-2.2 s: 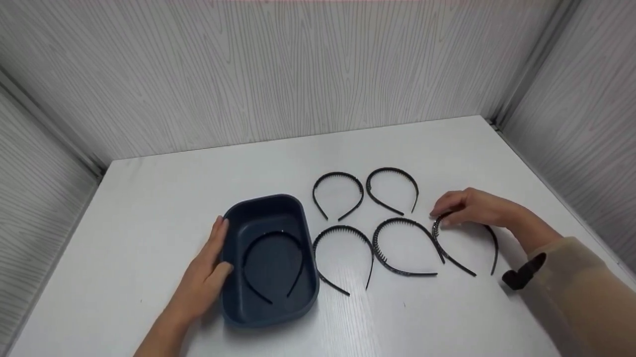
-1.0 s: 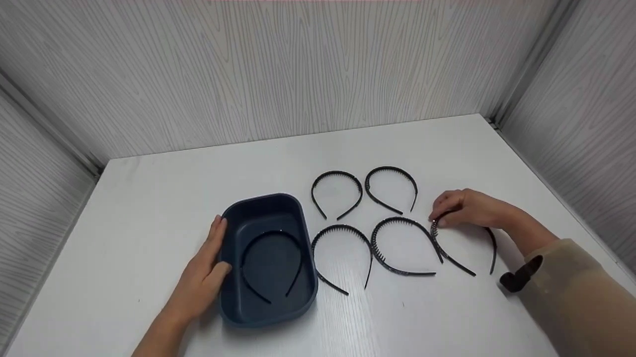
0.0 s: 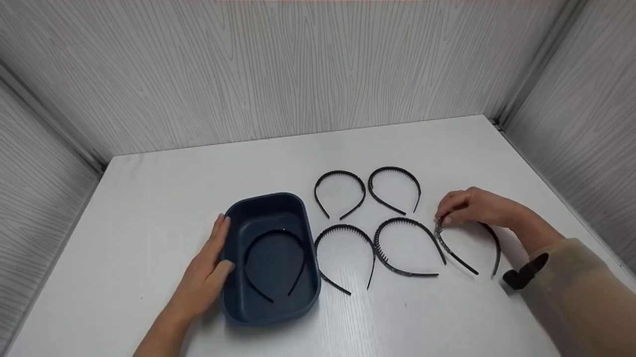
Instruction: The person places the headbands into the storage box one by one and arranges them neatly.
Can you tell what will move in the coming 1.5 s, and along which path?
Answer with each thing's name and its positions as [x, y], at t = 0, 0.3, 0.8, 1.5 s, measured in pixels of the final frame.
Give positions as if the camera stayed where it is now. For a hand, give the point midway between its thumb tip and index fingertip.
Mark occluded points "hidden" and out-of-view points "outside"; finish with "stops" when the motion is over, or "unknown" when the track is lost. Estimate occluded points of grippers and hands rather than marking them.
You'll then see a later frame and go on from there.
black toothed headband: [467, 237] [467, 233] [462, 226] [407, 210]
right hand: [436, 215] [437, 211] [432, 200] [378, 182]

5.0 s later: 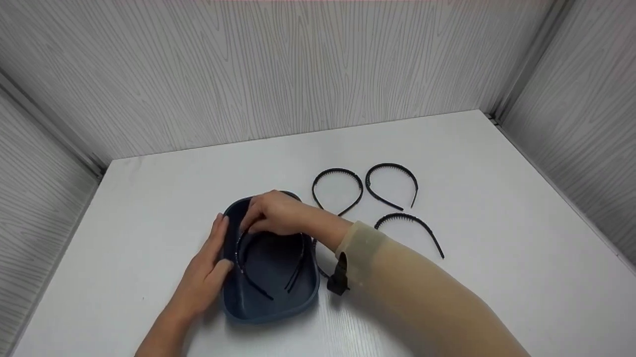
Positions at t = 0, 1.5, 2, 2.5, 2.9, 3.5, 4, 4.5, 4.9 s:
right hand: [241, 226] [246, 232] [246, 232] [246, 232] [246, 231] [247, 232] [246, 232] [241, 226] [251, 207]

